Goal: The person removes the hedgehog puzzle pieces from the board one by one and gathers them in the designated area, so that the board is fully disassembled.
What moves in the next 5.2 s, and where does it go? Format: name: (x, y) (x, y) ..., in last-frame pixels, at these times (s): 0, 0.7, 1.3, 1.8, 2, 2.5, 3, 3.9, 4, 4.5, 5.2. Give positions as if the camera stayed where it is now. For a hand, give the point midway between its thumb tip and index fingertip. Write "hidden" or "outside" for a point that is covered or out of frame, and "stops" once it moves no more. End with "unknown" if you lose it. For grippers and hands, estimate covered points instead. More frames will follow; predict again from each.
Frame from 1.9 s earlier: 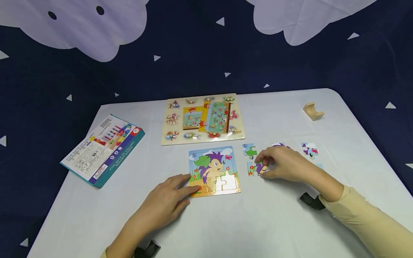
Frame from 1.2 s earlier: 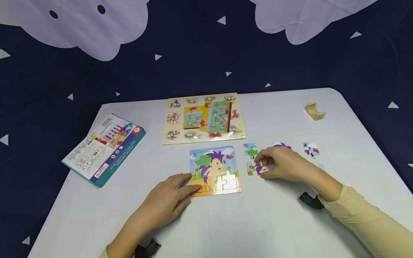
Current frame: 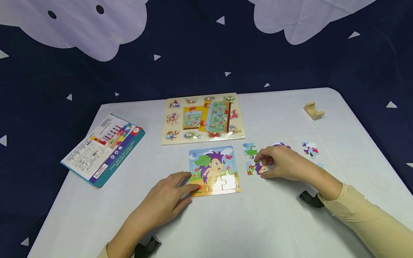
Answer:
green and yellow corner puzzle piece with gray rock: (229, 181) (229, 181) (229, 181) (228, 182) (229, 182) (229, 182) (229, 182) (229, 181) (229, 181) (229, 182) (244, 182)
left hand: (197, 195) (212, 192) stops
right hand: (259, 171) (233, 178) (229, 182) (228, 182) (228, 182) (229, 183) (229, 182) (228, 182) (228, 182) (230, 182) (246, 182)

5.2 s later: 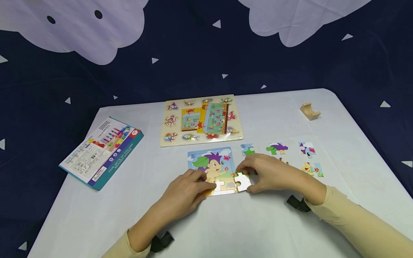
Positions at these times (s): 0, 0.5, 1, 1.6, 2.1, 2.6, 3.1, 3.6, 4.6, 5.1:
green and yellow corner puzzle piece with gray rock: (242, 182) (266, 182) (294, 187) (315, 192) (318, 193) stops
left hand: (212, 192) (211, 192) (211, 192) (211, 192) (211, 192) (211, 192) (211, 192) (206, 192) (196, 194) (196, 194)
right hand: (244, 182) (267, 182) (295, 187) (315, 192) (318, 194) (317, 193) (318, 192) (317, 188) (244, 176) (222, 180)

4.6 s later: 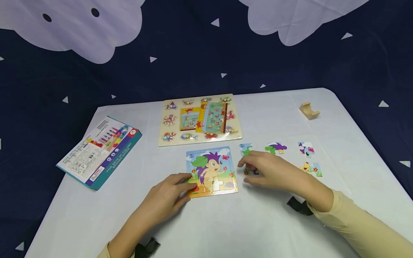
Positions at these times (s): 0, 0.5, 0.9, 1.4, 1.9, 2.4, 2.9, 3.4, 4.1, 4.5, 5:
right hand: (243, 176) (221, 180) (217, 182) (217, 183) (215, 185) (213, 187) (212, 187) (212, 187) (212, 187) (218, 188) (213, 186)

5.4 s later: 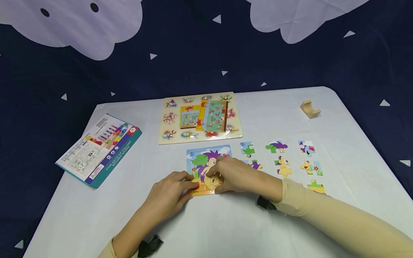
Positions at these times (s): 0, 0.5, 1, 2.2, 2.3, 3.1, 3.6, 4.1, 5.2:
tan puzzle piece with hedgehog legs: (212, 182) (212, 182) (212, 182) (211, 181) (211, 182) (211, 182) (211, 182) (212, 182) (234, 179)
right hand: (211, 186) (211, 186) (211, 185) (211, 186) (211, 186) (211, 185) (211, 185) (212, 184) (236, 182)

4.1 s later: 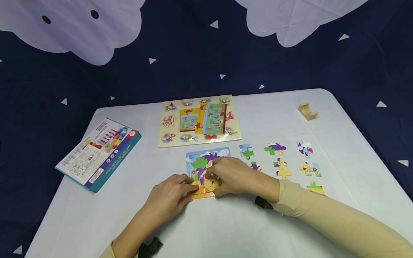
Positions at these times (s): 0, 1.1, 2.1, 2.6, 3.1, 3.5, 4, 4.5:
tan puzzle piece with hedgehog legs: (211, 184) (233, 181) (277, 182) (286, 188) stops
right hand: (211, 186) (235, 183) (277, 184) (286, 191) stops

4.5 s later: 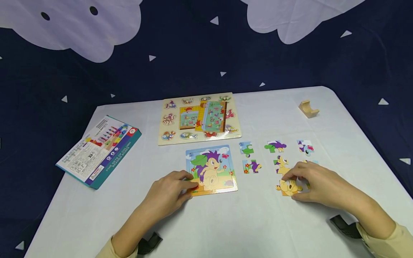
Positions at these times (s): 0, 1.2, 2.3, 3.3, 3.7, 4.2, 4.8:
left hand: (196, 192) (197, 192) (195, 191) (191, 185) stops
right hand: (289, 191) (290, 191) (257, 178) (208, 185) (206, 186) (204, 186) (201, 185)

